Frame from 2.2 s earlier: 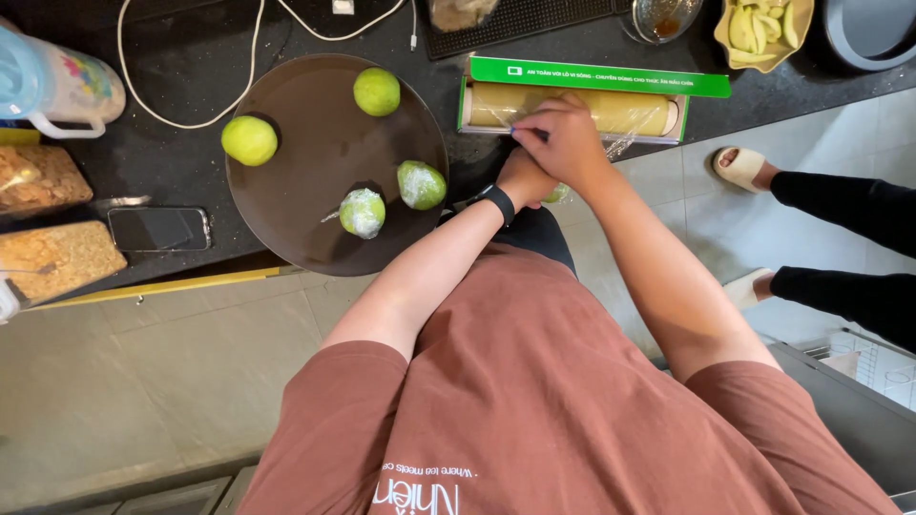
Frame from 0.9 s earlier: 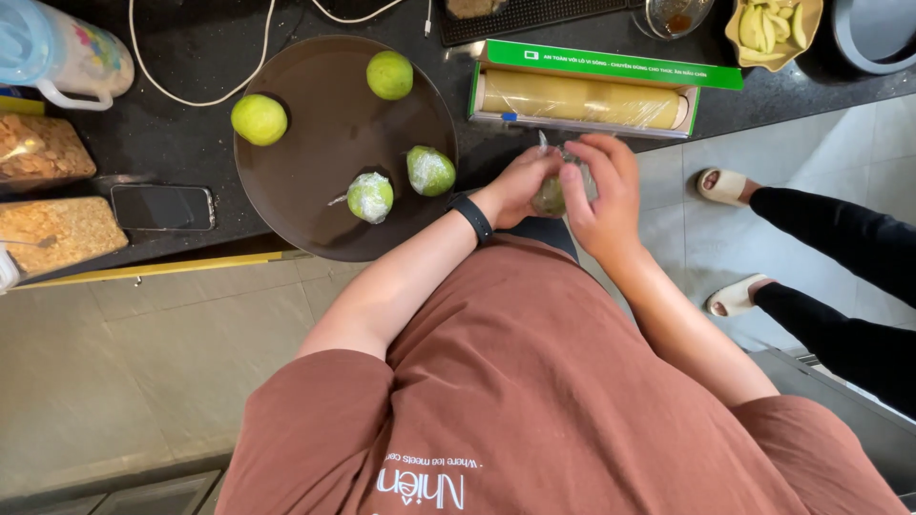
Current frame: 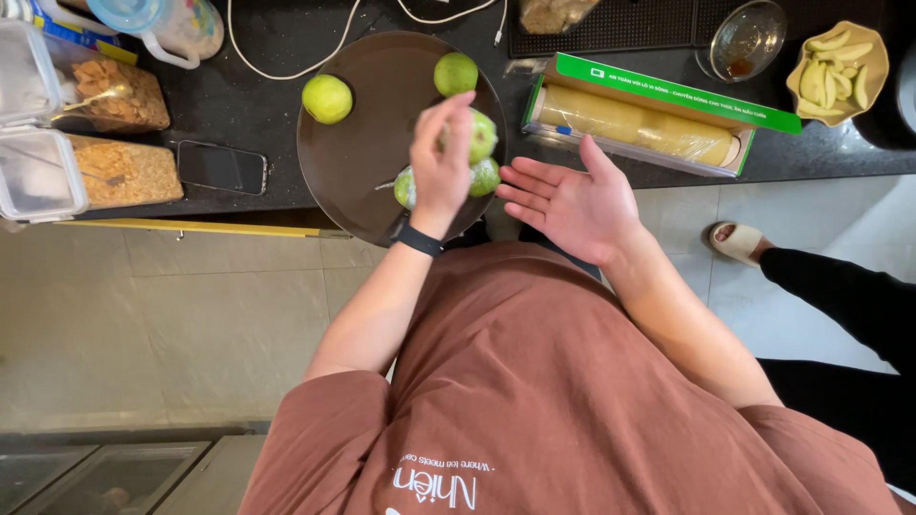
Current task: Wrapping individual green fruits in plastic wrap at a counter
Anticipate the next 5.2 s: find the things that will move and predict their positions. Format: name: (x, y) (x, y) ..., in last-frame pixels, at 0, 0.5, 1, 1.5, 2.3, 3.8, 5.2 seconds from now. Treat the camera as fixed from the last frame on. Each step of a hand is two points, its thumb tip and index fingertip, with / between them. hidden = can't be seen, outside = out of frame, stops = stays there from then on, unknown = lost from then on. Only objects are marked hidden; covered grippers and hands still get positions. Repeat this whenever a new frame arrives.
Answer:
large green guava: (471, 137) (434, 113) (402, 92) stops
small round green guava: (455, 74) (455, 74) (473, 73) (575, 131) (563, 116) (683, 191) (671, 181)
left hand: (463, 116)/(472, 99) (441, 96)/(428, 69) (486, 92)/(473, 51) (601, 143)/(579, 98) (592, 102)/(561, 115) (677, 159)/(697, 195) (652, 192)/(638, 187)
right hand: (584, 135)/(512, 165) (649, 204)/(643, 223) (677, 237)/(676, 221) (709, 150)/(700, 151) (678, 127)/(669, 135) (830, 336)/(790, 356) (688, 177)/(662, 173)

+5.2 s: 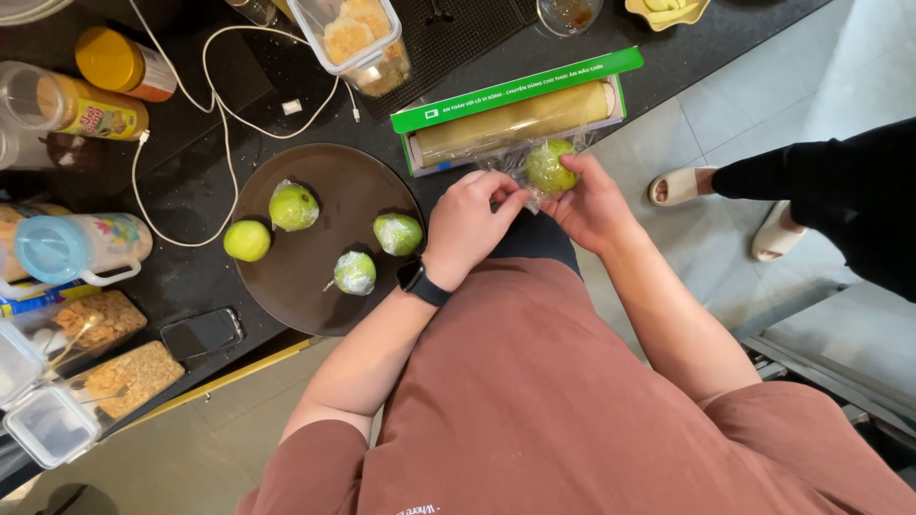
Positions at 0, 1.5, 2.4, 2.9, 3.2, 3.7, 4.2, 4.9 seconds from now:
small round green guava: (551, 166) (574, 158) (539, 180) (537, 158) (534, 182) (537, 183) (537, 183) (523, 191)
left hand: (525, 194)/(514, 194) (519, 223)/(519, 216) (549, 144)/(543, 157) (534, 140)/(517, 144) (545, 154)/(537, 163) (531, 179)/(530, 161) (511, 175)/(511, 165) (526, 163)/(525, 161)
right hand: (564, 155)/(543, 160) (584, 143)/(566, 150) (559, 171)/(540, 159) (547, 129)/(534, 117) (560, 184)/(545, 144) (458, 174)/(454, 152) (436, 171)/(447, 153) (584, 122)/(588, 118)

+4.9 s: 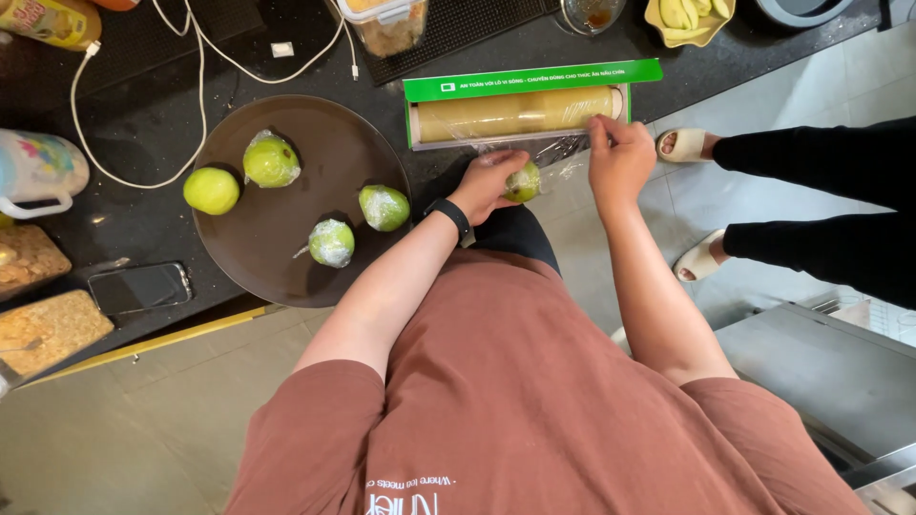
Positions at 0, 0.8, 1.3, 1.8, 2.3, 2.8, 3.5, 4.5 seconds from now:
small round green guava: (521, 180) (475, 191) (372, 189) (355, 179) (343, 172) stops
yellow-green guava: (212, 190) (212, 190) (212, 190) (212, 190) (221, 189) (433, 170) (463, 144) (419, 219)
left hand: (526, 153)/(523, 151) (466, 140)/(498, 152) (401, 162)/(396, 154) (352, 145)/(357, 146) (248, 199)/(201, 174) (453, 160)/(448, 129) (477, 110)/(475, 138) (405, 205)/(464, 197)
right hand: (592, 121)/(597, 118) (449, 187)/(449, 167) (419, 126)/(380, 165) (470, 168)/(451, 183) (578, 167)/(567, 169) (609, 106)/(606, 111) (582, 97)/(587, 114) (761, 19)/(730, 39)

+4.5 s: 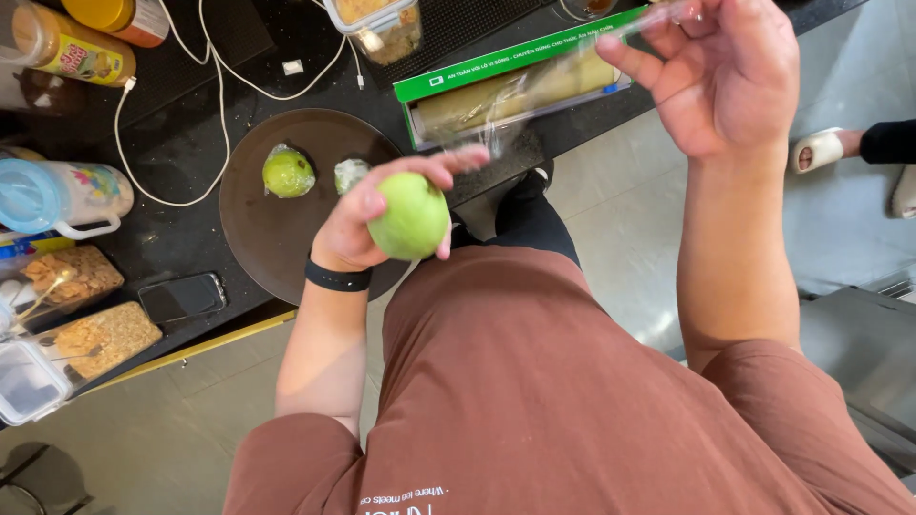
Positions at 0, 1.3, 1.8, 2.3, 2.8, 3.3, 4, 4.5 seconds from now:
yellow-green guava: (409, 216) (567, 150) (556, 142) (561, 137) (552, 135) (546, 125) (544, 134) (563, 128)
left hand: (388, 203)/(449, 193) (547, 128)/(552, 113) (487, 175)/(503, 200) (544, 98)/(542, 122) (553, 120)/(536, 105) (504, 115)/(515, 120) (511, 161)/(525, 136) (564, 116)/(557, 97)
right hand: outside/(706, 14) (592, 122)/(575, 139) (569, 120)/(554, 129) (587, 122)/(579, 111) (606, 106)/(570, 130) (561, 97)/(542, 112) (558, 80)/(544, 100) (597, 75)/(581, 101)

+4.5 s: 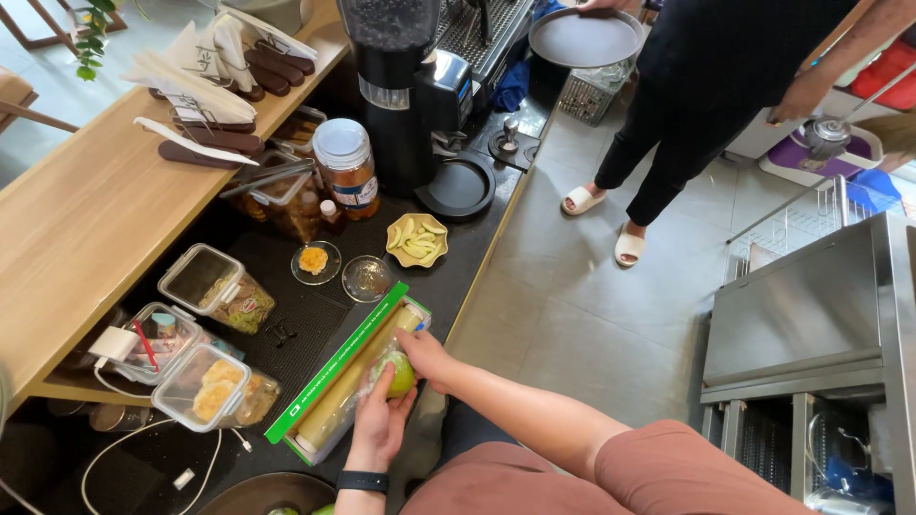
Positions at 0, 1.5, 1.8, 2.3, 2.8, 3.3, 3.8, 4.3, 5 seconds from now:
yellow-green guava: (396, 375) (421, 401) (421, 396) (420, 402) (419, 408) (333, 485) outside outside outside
green plastic wrap box: (351, 375) (351, 375) (351, 375) (351, 375) (351, 375) (351, 375) (351, 375) (358, 382) (377, 395)
left hand: (392, 367)/(381, 359) (420, 381)/(404, 390) (412, 382)/(407, 388) (412, 379)/(405, 383) (398, 394)/(397, 385) (341, 499)/(283, 491) outside outside outside
right hand: (396, 329)/(399, 349) (430, 322)/(421, 314) (415, 335)/(415, 334) (344, 427)/(342, 422) (379, 449)/(352, 417) (298, 452)/(285, 512) (291, 422)/(286, 437) (417, 355)/(392, 323) (451, 391)/(452, 349)

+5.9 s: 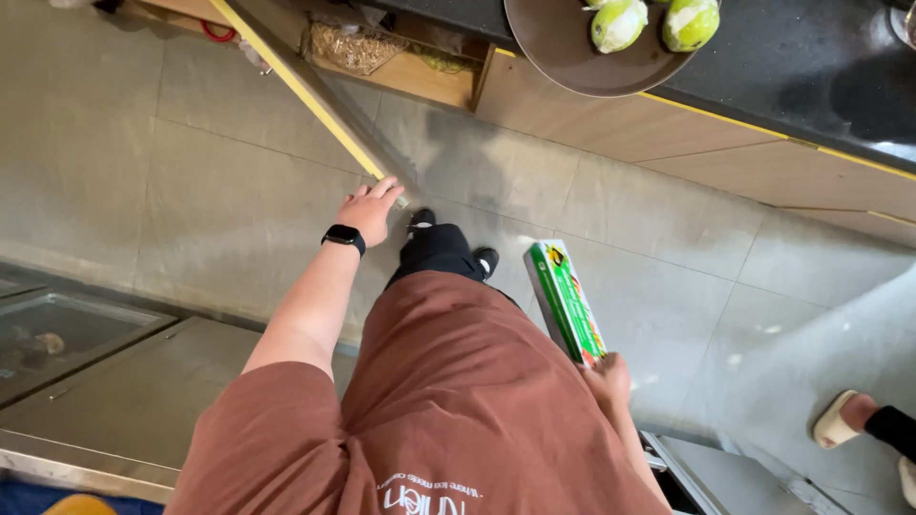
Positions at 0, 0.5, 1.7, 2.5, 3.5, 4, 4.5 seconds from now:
green plastic wrap box: (568, 305) (444, 97) hidden hidden hidden hidden hidden
yellow-edged cabinet door: (293, 86) (288, 80) (309, 72) (340, 47) (323, 44) (326, 32) (321, 41)
left hand: (377, 220)/(398, 191) (363, 183)/(380, 169) (364, 99)/(344, 112) (414, 21)/(406, 56) (400, 75)/(404, 52) (409, 57)/(391, 44) (394, 63)/(380, 41)
right hand: (574, 365)/(596, 369) (432, 166)/(455, 171) (491, 131)/(472, 155) (475, 113)/(476, 114) (455, 72)/(451, 76) (518, 96)/(511, 109) (428, 84)/(424, 90)

